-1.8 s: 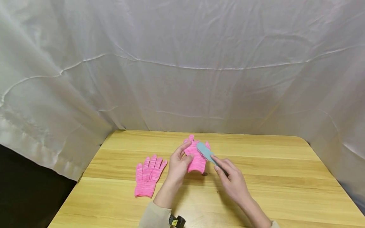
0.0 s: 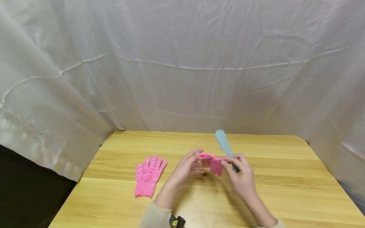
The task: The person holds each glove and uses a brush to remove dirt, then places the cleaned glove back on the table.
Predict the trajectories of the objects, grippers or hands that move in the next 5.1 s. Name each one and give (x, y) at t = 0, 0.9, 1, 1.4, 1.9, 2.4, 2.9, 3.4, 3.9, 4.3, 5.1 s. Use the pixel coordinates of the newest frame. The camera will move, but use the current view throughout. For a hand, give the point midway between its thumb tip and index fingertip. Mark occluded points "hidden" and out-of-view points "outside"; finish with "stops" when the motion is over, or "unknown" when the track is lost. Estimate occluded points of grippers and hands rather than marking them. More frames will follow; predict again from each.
pink knit glove: (213, 162) (215, 164) (214, 165) (214, 168) (210, 164) (201, 156) (199, 157) stops
light blue brush: (227, 149) (229, 149) (229, 149) (229, 151) (229, 150) (219, 153) (212, 157) (208, 159) (208, 159) (209, 159) (211, 159)
left hand: (203, 152) (209, 159) (209, 158) (210, 160) (205, 156) (195, 148) stops
right hand: (222, 162) (224, 160) (225, 159) (225, 159) (225, 157) (220, 157) (212, 162) (209, 165) (210, 164) (211, 164) (213, 163)

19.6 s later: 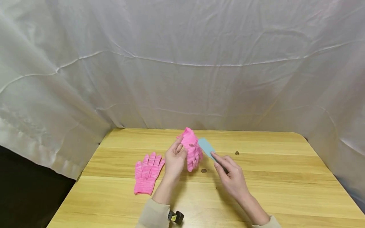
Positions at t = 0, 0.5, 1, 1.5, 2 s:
pink knit glove: (192, 149) (198, 153) (196, 153) (194, 151) (185, 144)
left hand: (186, 143) (192, 146) (191, 145) (189, 144) (177, 139)

